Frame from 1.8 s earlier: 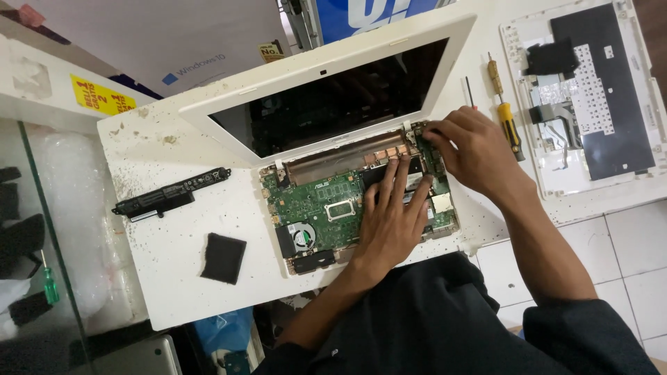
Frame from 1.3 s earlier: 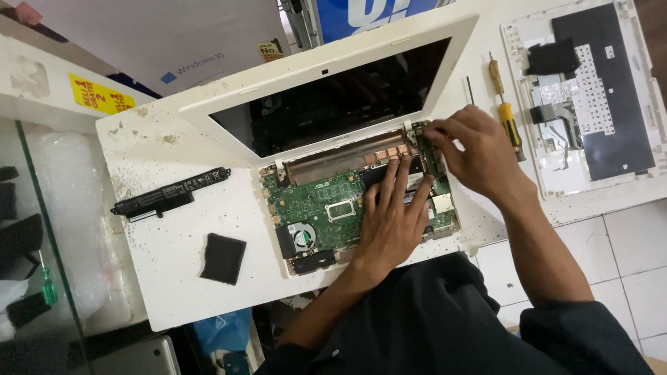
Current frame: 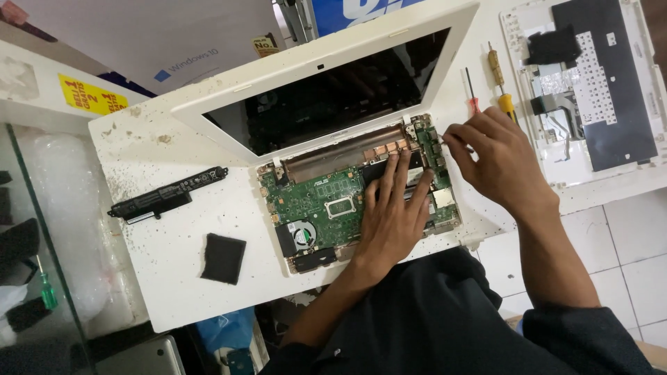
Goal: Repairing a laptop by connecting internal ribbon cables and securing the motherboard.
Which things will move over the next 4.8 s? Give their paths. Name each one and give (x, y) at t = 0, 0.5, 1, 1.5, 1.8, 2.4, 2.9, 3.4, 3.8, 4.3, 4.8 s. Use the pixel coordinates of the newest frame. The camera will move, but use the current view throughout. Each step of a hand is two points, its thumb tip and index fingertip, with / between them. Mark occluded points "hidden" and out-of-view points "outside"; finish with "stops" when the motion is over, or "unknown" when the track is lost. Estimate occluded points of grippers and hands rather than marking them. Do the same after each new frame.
narrow black foam strip: hidden (426, 188) (426, 191) (466, 148) (461, 127) hidden hidden hidden hidden hidden hidden
left hand: (429, 198)/(431, 173) (434, 204)/(419, 180) (424, 202)/(423, 193) (423, 213)/(421, 214) (432, 211)/(428, 211) (435, 209)/(429, 212) (433, 208)/(428, 210) (434, 207)/(429, 210) stops
right hand: (442, 137)/(443, 134) (438, 195)/(427, 185) (428, 192)/(424, 184) (468, 142)/(460, 147) (459, 122)/(457, 126) (449, 128)/(448, 124) (439, 116)/(438, 112) (436, 112)/(437, 108) (428, 132)/(429, 125) (432, 137)/(431, 133) (432, 145)/(430, 140)

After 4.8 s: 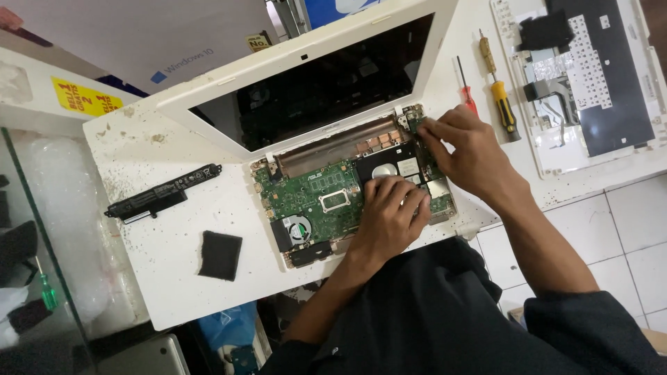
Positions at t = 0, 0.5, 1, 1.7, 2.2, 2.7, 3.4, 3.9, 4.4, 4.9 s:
left hand: (428, 198)/(423, 198) (428, 198)/(422, 200) (428, 193)/(423, 194) (425, 189)/(424, 164) (428, 189)/(424, 166) (428, 189)/(424, 164) (427, 190)/(424, 158) (429, 191)/(424, 156) (425, 190)/(423, 159) (390, 192)/(407, 170)
right hand: (421, 132)/(419, 127) (425, 138)/(425, 133) (441, 130)/(439, 130) (437, 142)/(435, 140) (429, 152)/(423, 147) (429, 151)/(427, 149) (446, 146)/(446, 146) (452, 157)/(452, 155) (454, 157)/(455, 158) (433, 178)/(436, 173)

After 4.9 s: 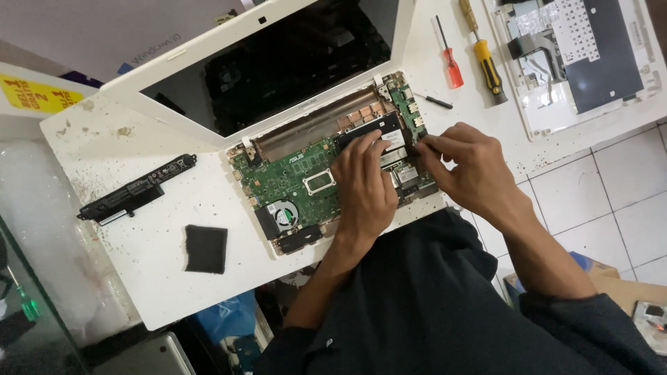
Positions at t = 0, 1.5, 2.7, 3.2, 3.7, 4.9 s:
left hand: (374, 168)/(389, 143) (382, 170)/(404, 151) (353, 171)/(373, 160) (355, 199)/(360, 186) (392, 216)/(398, 198) (230, 272)/(241, 263)
right hand: (417, 148)/(419, 143) (428, 186)/(430, 178) (417, 182)/(413, 179) (405, 188)/(402, 187) (411, 175)/(405, 169) (306, 248)/(303, 245)

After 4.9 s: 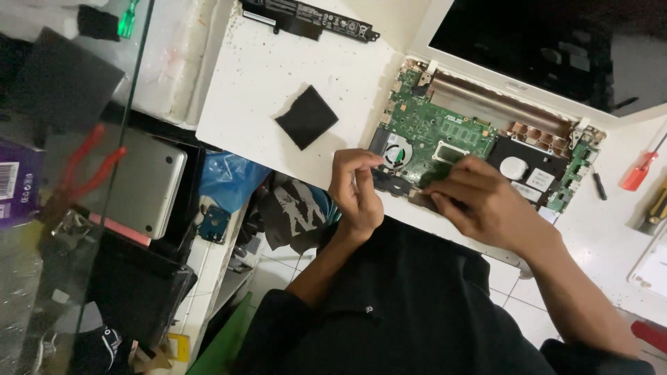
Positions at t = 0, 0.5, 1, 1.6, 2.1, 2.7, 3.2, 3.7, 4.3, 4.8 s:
left hand: (360, 163)/(380, 164) (346, 159)/(365, 159) (341, 152)/(352, 145) (361, 136)/(364, 121) (367, 124)/(367, 102) (366, 119)/(366, 99) (364, 120)/(367, 101) (366, 119)/(367, 101) (367, 119)/(370, 103) (369, 118)/(373, 102)
right hand: (434, 201)/(429, 197) (398, 189)/(396, 190) (375, 173)/(366, 173) (375, 124)/(364, 115) (394, 113)/(388, 110) (391, 107)/(386, 103) (402, 93)/(401, 89) (390, 85)/(383, 83) (421, 91)/(419, 87) (433, 128)/(429, 127)

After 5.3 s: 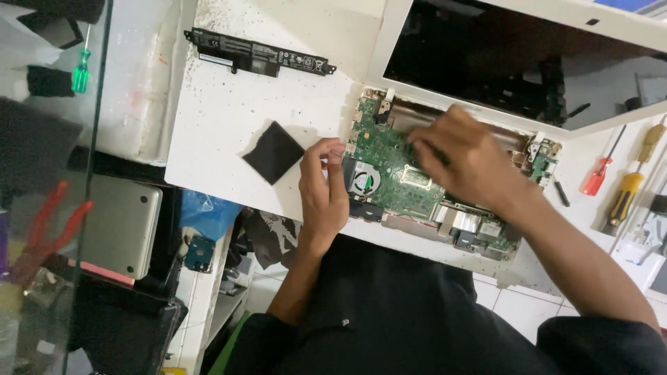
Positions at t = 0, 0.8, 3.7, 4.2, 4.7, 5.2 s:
narrow black foam strip: hidden hidden (478, 145) (478, 151) (491, 183) (562, 244)
left hand: (334, 157)/(341, 142) (330, 158)/(337, 142) (467, 162)/(469, 156) (464, 166)/(466, 162) (470, 180)/(480, 175) (548, 237)/(550, 231)
right hand: (415, 149)/(410, 141) (350, 116)/(350, 114) unknown

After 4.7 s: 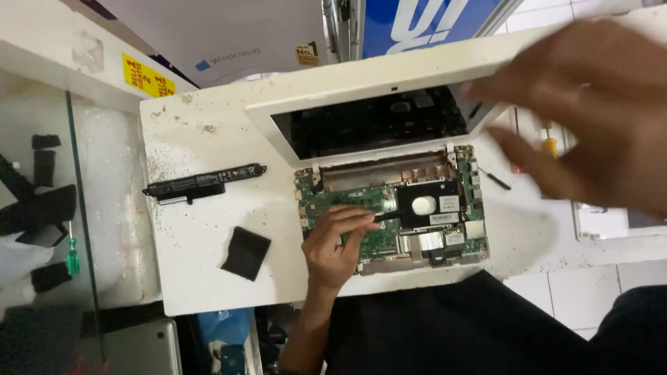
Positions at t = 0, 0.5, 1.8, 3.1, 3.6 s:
black laptop battery: (204, 182) (204, 182) (204, 182) (211, 183) (218, 181)
black foam square: (245, 253) (245, 253) (243, 253) (229, 251) (229, 251)
narrow black foam strip: (386, 217) (444, 250) (265, 267) stops
left hand: (373, 220)/(373, 215) (431, 248)/(428, 243) (249, 274)/(217, 262) (214, 210)/(205, 191) (224, 202)/(219, 175)
right hand: (461, 167)/(465, 152) (446, 265)/(448, 234) (262, 280)/(259, 260) (338, 324)/(337, 320) (362, 301)/(360, 293)

